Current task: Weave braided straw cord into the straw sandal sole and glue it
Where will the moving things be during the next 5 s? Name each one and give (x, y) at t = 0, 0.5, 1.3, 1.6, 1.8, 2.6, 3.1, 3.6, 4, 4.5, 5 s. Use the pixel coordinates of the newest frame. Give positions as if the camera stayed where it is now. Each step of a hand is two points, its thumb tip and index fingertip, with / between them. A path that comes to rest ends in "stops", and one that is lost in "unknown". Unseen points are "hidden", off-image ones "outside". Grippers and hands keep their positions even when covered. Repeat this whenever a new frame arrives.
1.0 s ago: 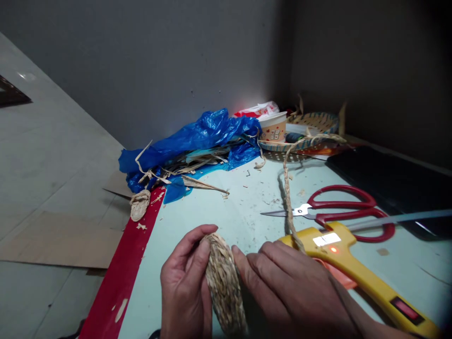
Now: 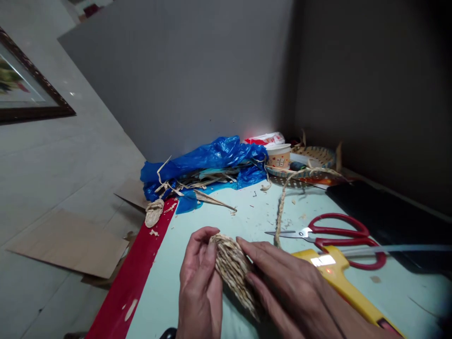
woven straw sandal sole: (234, 271) (246, 274) (251, 283) (246, 286) (245, 285) (225, 253) (220, 243) (223, 244) (230, 250) stops
braided straw cord: (279, 220) (284, 222) (297, 216) (295, 218) (294, 220) (277, 223) (263, 210) (264, 211) (259, 217) stops
left hand: (214, 240)/(213, 232) (239, 252)/(243, 246) (238, 254)/(239, 259) (235, 255)/(238, 261) (236, 252)/(237, 258) (217, 229)/(213, 226) (208, 223)/(205, 222) (213, 223)/(208, 221) (214, 228)/(213, 224) stops
right hand: (261, 267)/(230, 254) (276, 270)/(247, 256) (273, 266)/(267, 287) unknown

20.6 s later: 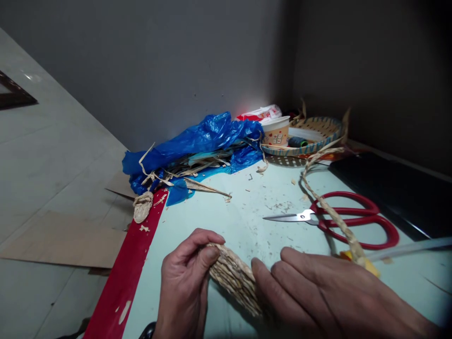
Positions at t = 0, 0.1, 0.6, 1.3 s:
woven straw sandal sole: (237, 281) (236, 281) (238, 277) (258, 293)
braided straw cord: (339, 223) (340, 224) (337, 224) (333, 211)
left hand: (219, 242)/(219, 243) (220, 242)/(220, 242) (223, 234)/(219, 232) (259, 332)/(236, 228)
right hand: (288, 276)/(262, 281) (286, 274)/(262, 278) (263, 289)/(255, 267) (296, 329)/(267, 262)

